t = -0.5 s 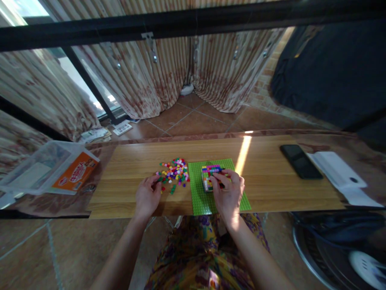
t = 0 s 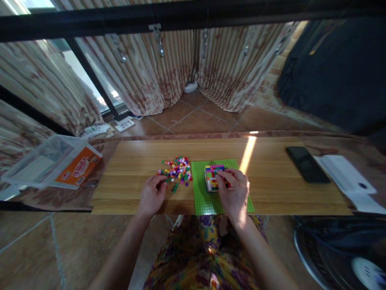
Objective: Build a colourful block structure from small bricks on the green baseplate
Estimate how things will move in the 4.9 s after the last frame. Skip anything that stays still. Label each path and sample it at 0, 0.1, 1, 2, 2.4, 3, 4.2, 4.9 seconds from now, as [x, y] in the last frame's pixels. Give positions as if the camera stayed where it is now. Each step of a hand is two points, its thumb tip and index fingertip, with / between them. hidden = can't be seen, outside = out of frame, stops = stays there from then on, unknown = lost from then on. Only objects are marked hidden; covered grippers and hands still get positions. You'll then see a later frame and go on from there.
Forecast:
small green brick: hidden hidden hidden [197, 195] [204, 194] [209, 188] [217, 172] hidden
left hand: [164, 183]/[167, 179] [166, 184]/[169, 181] [160, 181]/[162, 175] [193, 197]/[196, 195] [203, 198]/[207, 197] [205, 193]/[206, 196] [190, 191]/[192, 191] [190, 192]/[193, 190]
right hand: [219, 175]/[216, 174] [218, 176]/[215, 174] [218, 179]/[216, 173] [201, 191]/[196, 188] [208, 196]/[203, 193] [215, 192]/[210, 189] [220, 172]/[217, 173] [220, 170]/[217, 173]

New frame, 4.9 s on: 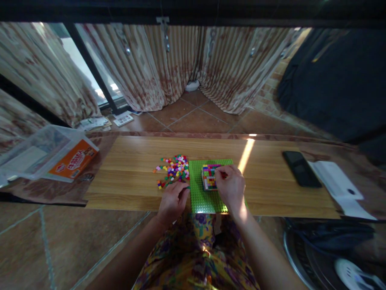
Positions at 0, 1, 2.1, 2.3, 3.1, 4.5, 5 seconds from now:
small green brick: hidden [188, 189] [216, 173] [216, 173] [217, 175] hidden hidden
left hand: [188, 190]/[190, 189] [185, 191]/[190, 186] [188, 193]/[191, 189] [188, 192]/[191, 190] [188, 192]/[191, 190] [170, 183]/[170, 174] [171, 168]/[168, 157]
right hand: [219, 170]/[215, 172] [189, 190]/[189, 190] [220, 175]/[216, 175] [219, 176]/[216, 175] [218, 174]/[216, 176] [215, 182]/[216, 170] [175, 159]/[176, 152]

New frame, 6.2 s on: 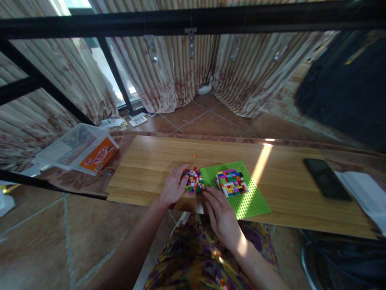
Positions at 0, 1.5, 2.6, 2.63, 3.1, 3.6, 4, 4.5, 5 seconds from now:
small red brick: hidden [210, 179] [252, 166] [251, 166] hidden hidden hidden hidden hidden
left hand: [186, 176]/[190, 166] [204, 174]/[208, 171] [212, 194]/[213, 193] [211, 195]/[213, 194] stops
right hand: [208, 204]/[201, 193] [213, 179]/[209, 175] [257, 170]/[248, 167] [255, 169]/[247, 167] [247, 164]/[241, 167] [247, 167]/[240, 168] [246, 165]/[240, 166] stops

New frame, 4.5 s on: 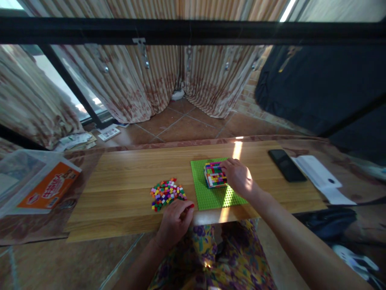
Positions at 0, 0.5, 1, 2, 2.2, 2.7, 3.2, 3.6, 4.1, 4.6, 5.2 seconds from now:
small red brick: [192, 205] [193, 206] [193, 206] [193, 206] [194, 206] [194, 207] [194, 206] [194, 206] [191, 204] [189, 203] [211, 188]
right hand: [222, 168]/[219, 170] [220, 167]/[217, 170] [226, 168]/[222, 169] [227, 170]/[222, 169] [225, 168]/[222, 167] [225, 168]/[222, 167] [223, 163]/[225, 159] [222, 165]/[222, 162] [225, 167]/[224, 163] [194, 206]/[187, 201] [215, 191]/[211, 189]

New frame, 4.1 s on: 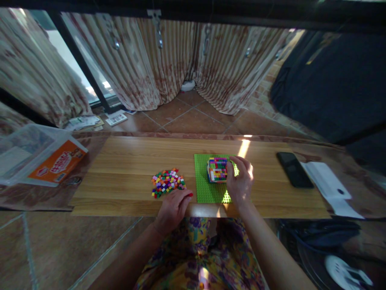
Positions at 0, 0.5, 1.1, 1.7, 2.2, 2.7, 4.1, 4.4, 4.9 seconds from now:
small red brick: [190, 195] [188, 194] [212, 183] [231, 166] [226, 165] [226, 167] hidden hidden hidden
small dark red brick: hidden hidden hidden hidden hidden hidden hidden [186, 191] [228, 175]
left hand: [189, 198]/[193, 195] [187, 197]/[190, 194] [189, 198]/[191, 197] [188, 199]/[192, 197] [189, 199]/[192, 198] [189, 199]/[192, 198] [174, 192]/[178, 186] [179, 193]/[184, 187] [181, 194]/[186, 191]
right hand: [229, 164]/[228, 159] [193, 197]/[187, 192] [215, 185]/[212, 184] [233, 168]/[229, 168] [229, 167]/[225, 166] [231, 170]/[225, 168] [186, 194]/[187, 193] [189, 193]/[188, 194] [232, 180]/[231, 175]

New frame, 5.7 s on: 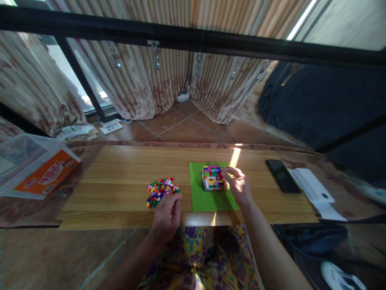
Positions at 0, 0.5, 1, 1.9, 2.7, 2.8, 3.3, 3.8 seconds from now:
small dark brick: hidden hidden hidden hidden hidden [183, 200] [221, 178] [228, 176]
left hand: [177, 203]/[182, 199] [178, 203]/[183, 200] [179, 203]/[183, 200] [172, 203]/[178, 195] [170, 202]/[175, 193] [171, 203]/[175, 193] [174, 203]/[179, 196] [174, 202]/[179, 196]

